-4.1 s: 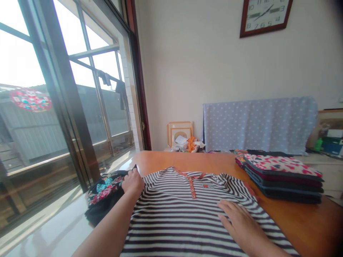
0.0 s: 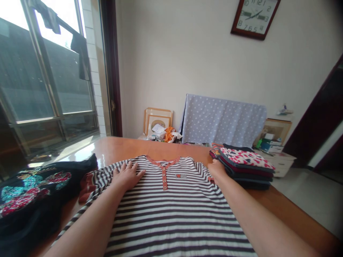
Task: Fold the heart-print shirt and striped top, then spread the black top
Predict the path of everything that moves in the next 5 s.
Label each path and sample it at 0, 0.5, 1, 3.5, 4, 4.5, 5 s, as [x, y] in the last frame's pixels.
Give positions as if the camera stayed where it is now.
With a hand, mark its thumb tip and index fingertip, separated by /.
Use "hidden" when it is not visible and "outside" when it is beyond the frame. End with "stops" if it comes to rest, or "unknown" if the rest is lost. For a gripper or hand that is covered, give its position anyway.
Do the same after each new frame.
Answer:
black-and-white striped top: [165, 210] [166, 210] [166, 209] [161, 210] [160, 221] [154, 218] [154, 218]
black top with colorful floral design: [36, 198] [36, 198] [36, 198] [36, 198] [36, 198] [28, 201] [22, 196]
left hand: [145, 170]/[138, 163] [145, 170]/[138, 163] [145, 170]/[138, 163] [125, 156]/[127, 160] [140, 211]/[137, 199] [57, 216]/[67, 200] [46, 206]/[53, 195]
right hand: [207, 164]/[207, 159] [207, 169]/[207, 166] [205, 166]/[204, 160] [183, 174]/[186, 168] [190, 190]/[188, 183] [206, 204]/[202, 192] [204, 206]/[201, 193]

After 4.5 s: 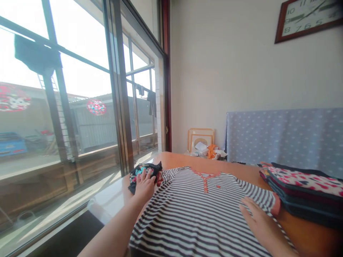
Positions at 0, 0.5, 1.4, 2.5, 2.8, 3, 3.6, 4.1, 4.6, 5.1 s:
black-and-white striped top: [199, 216] [199, 216] hidden [206, 212] [205, 215] [205, 214] [205, 209] [204, 212] [205, 208] [203, 207]
left hand: [155, 183]/[156, 179] [148, 181]/[148, 177] unknown
right hand: [242, 208]/[241, 200] [242, 212]/[240, 203] [242, 211]/[239, 203] [224, 180]/[224, 178] [218, 180]/[223, 177] [218, 179]/[224, 175] [220, 180]/[225, 176] [226, 211]/[228, 204] outside/[236, 238] outside

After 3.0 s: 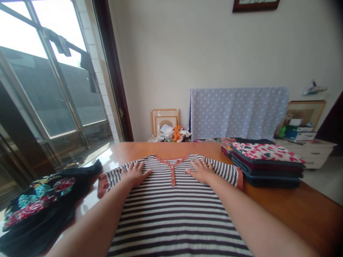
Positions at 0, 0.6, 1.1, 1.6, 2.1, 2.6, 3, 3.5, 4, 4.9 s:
black-and-white striped top: [174, 208] [174, 207] [173, 222] [174, 233] [174, 256] outside outside outside outside outside
right hand: [187, 169]/[192, 162] [189, 172]/[194, 163] [203, 223]/[202, 203] outside outside outside unknown

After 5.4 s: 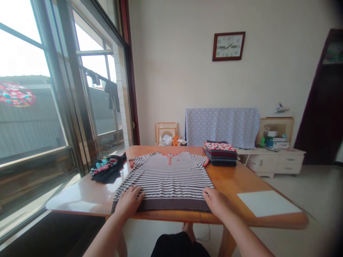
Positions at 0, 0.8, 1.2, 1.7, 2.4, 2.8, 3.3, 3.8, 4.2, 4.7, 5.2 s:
left hand: [143, 194]/[142, 188] [160, 191]/[158, 185] unknown
right hand: [205, 193]/[204, 194] [194, 192]/[195, 186] [193, 197]/[196, 187] unknown

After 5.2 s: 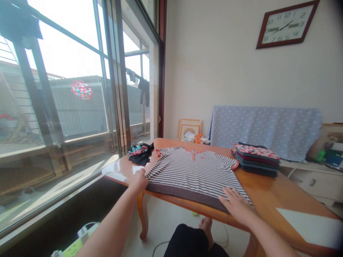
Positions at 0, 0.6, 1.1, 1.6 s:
left hand: [146, 178]/[146, 172] [166, 180]/[166, 180] stops
right hand: [221, 198]/[224, 189] [221, 197]/[224, 188] [220, 196]/[224, 188] [228, 189]/[227, 184]

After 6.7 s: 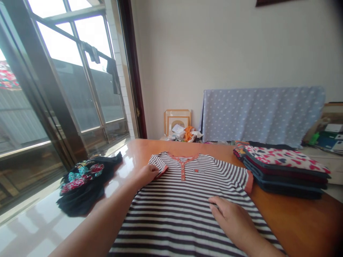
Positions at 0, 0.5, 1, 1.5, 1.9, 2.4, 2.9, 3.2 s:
black-and-white striped top: [181, 205] [182, 207] [184, 213] [186, 208] stops
left hand: [159, 173]/[158, 174] [164, 179]/[165, 174] [172, 189]/[167, 183] stops
right hand: [214, 206]/[208, 203] [214, 207]/[208, 202] [215, 211]/[209, 204] [248, 182]/[246, 187] [243, 183]/[244, 184] [242, 175]/[241, 174] [219, 188]/[209, 180] [211, 184]/[211, 181]

